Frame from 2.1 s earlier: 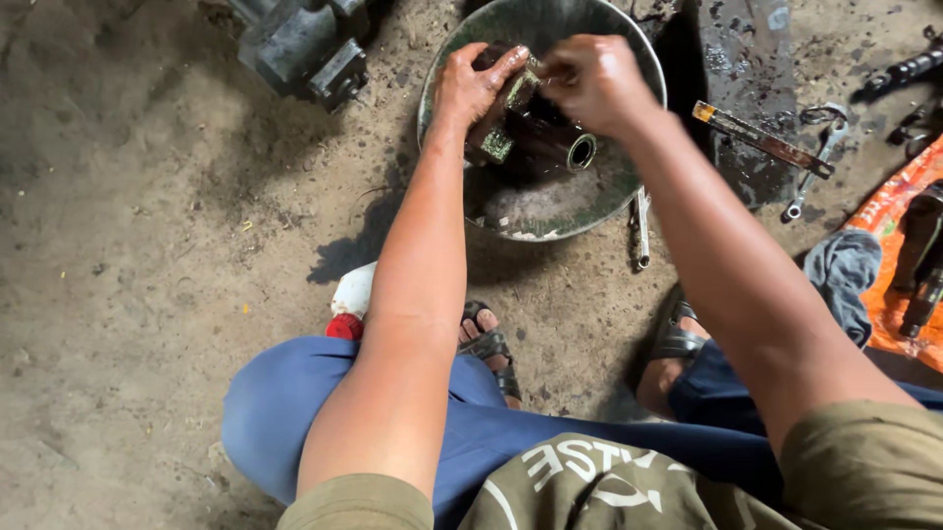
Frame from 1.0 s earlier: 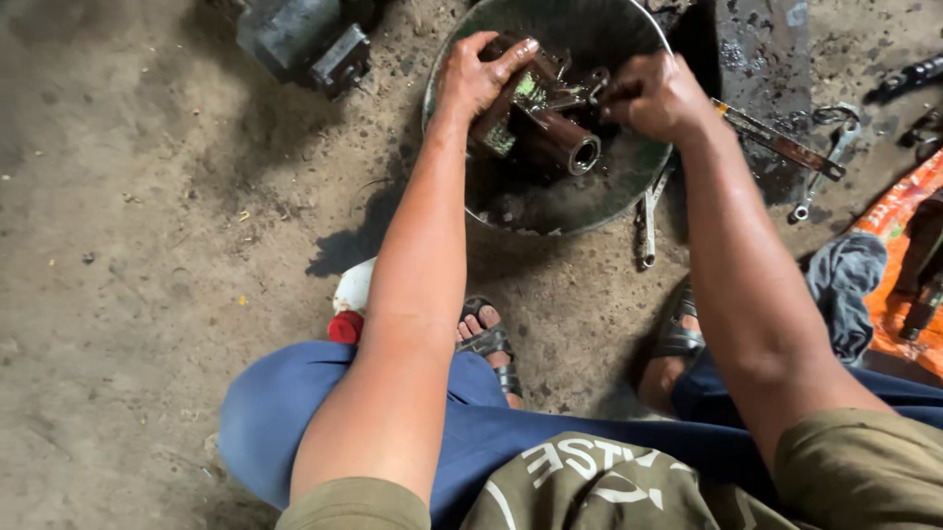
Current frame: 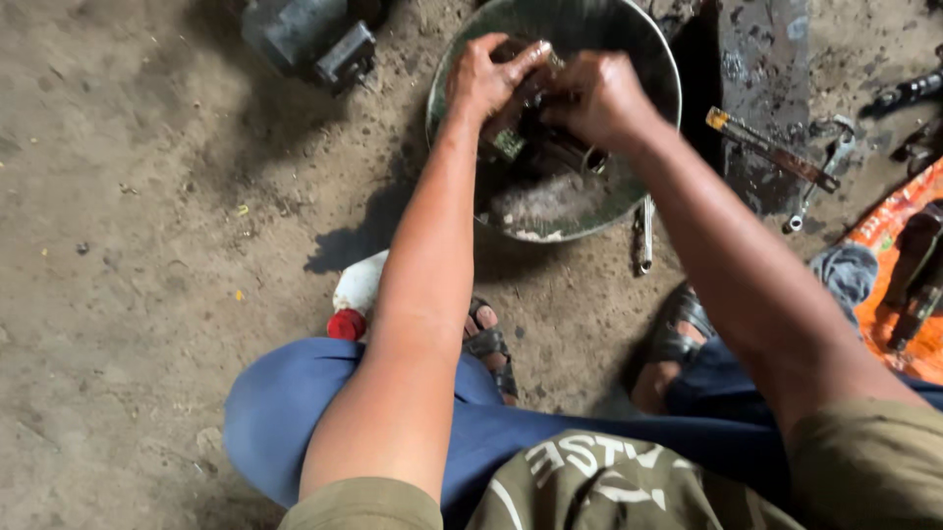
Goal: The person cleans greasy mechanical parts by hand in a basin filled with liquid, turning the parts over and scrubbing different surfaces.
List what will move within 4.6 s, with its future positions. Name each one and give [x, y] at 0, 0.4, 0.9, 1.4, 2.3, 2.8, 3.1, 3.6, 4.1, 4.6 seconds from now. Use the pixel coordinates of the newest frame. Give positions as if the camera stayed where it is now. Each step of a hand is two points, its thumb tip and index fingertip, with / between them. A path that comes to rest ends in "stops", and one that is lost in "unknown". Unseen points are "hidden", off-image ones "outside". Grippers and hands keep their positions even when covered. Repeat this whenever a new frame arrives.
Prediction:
small dark scrubbing rag: [554, 97] [557, 80] [558, 67] [551, 100] [558, 80] [581, 90] [626, 47] [578, 84] [573, 88] [556, 87]
left hand: [543, 56]/[500, 38] [540, 47]/[494, 33] [539, 52]/[497, 39] [534, 48]/[490, 36] [533, 55]/[497, 51] [541, 60]/[490, 44] [539, 66]/[492, 52] [539, 71]/[497, 58] [522, 68]/[496, 61] [521, 72]/[481, 50]
right hand: [549, 111]/[556, 83] [541, 109]/[560, 84] [545, 91]/[552, 72] [554, 116]/[549, 100] [547, 100]/[565, 68] [590, 79]/[591, 65] [624, 50]/[644, 32] [586, 82]/[584, 58] [579, 93]/[582, 61] [564, 111]/[561, 83]

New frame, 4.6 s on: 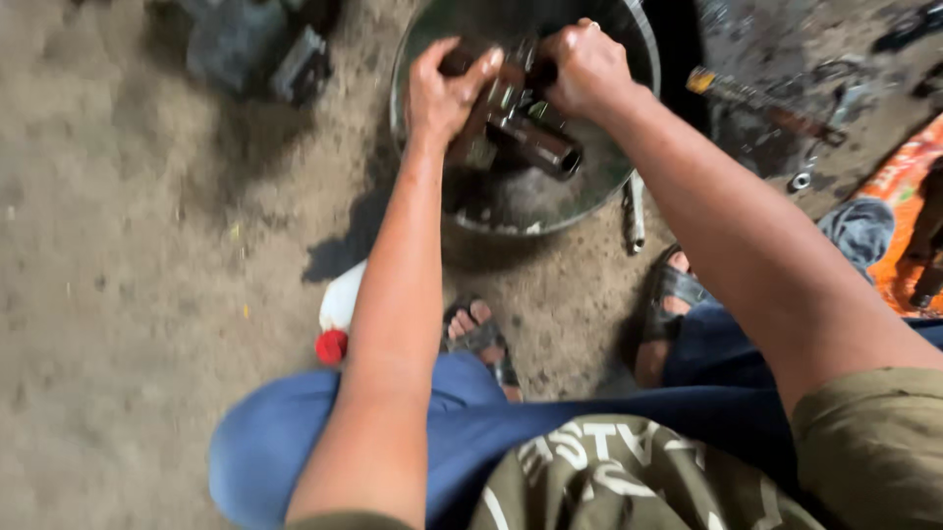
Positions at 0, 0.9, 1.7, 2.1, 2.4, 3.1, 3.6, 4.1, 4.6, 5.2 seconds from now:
rusty brown metal housing with pipe: [504, 118] [495, 113] [486, 125] [486, 127] [490, 129] [495, 130] [495, 129] [496, 129] [485, 129] [479, 121]
small dark scrubbing rag: [542, 68] [563, 92] [517, 68] [521, 75] [542, 70] [533, 80] [529, 69] [592, 56] [537, 130] [526, 97]
left hand: [497, 61]/[457, 43] [479, 61]/[455, 37] [476, 67]/[454, 35] [486, 78]/[463, 39] [491, 91]/[472, 44] [503, 94]/[485, 41] [498, 92]/[481, 38] [493, 83]/[475, 34] [479, 81]/[469, 25] [482, 75]/[467, 28]
right hand: [554, 92]/[548, 63] [549, 156]/[555, 108] [519, 96]/[523, 34] [522, 92]/[528, 57] [544, 90]/[541, 42] [534, 87]/[527, 70] [529, 82]/[532, 66] [583, 78]/[585, 61] [535, 169]/[532, 144] [522, 110]/[526, 81]

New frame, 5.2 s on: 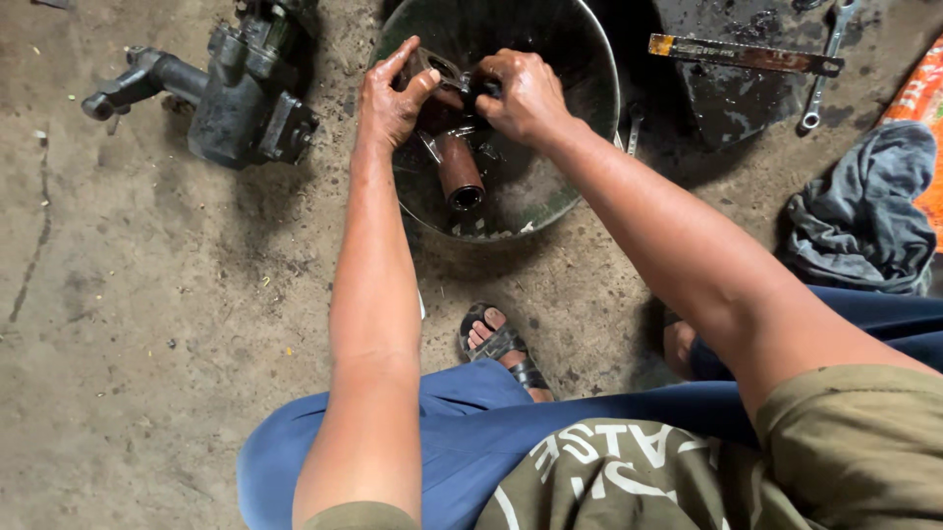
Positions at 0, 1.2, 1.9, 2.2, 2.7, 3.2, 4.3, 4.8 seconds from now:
rusty brown metal housing with pipe: [448, 124] [462, 123] [459, 130] [453, 129] [458, 129] [452, 130] [473, 104] [506, 94]
small dark scrubbing rag: [485, 88] [539, 60] [545, 107] [505, 87] [523, 69] [506, 97] [523, 138] [555, 99]
left hand: [436, 80]/[415, 38] [446, 81]/[420, 28] [445, 94]/[427, 31] [444, 91]/[431, 31] [453, 88]/[425, 31] [450, 87]/[423, 36] [425, 39]/[405, 56] [455, 28]/[423, 63]
right hand: [483, 102]/[482, 73] [549, 55]/[545, 44] [559, 129]/[536, 96] [498, 110]/[506, 65] [520, 67]/[530, 41] [509, 100]/[510, 80] [534, 162]/[542, 122] [564, 98]/[560, 101]

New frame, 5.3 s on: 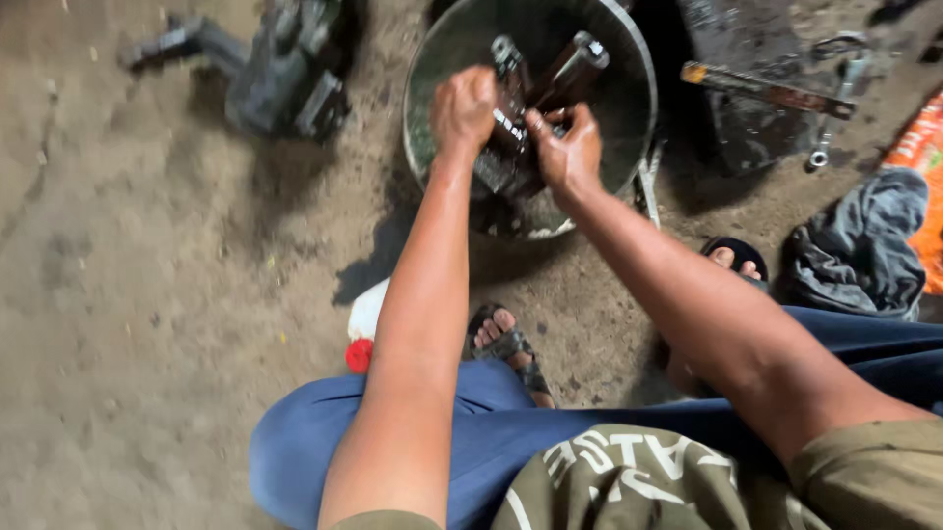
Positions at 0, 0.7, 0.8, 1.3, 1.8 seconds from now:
rusty brown metal housing with pipe: [528, 124] [549, 123] [558, 116] [612, 119] [585, 105]
small dark scrubbing rag: [558, 127] [581, 111] [589, 103] hidden hidden
white plastic bottle with red cap: [368, 319] [368, 319] [368, 319] [368, 319] [339, 359]
left hand: [487, 68]/[485, 64] [554, 162]/[531, 71] [558, 159]/[541, 73] [418, 200]/[384, 174] [376, 356]/[333, 345]
right hand: [527, 115]/[552, 121] [578, 101]/[590, 94] [595, 79]/[588, 96] [622, 124]/[621, 110] [601, 116]/[618, 76]

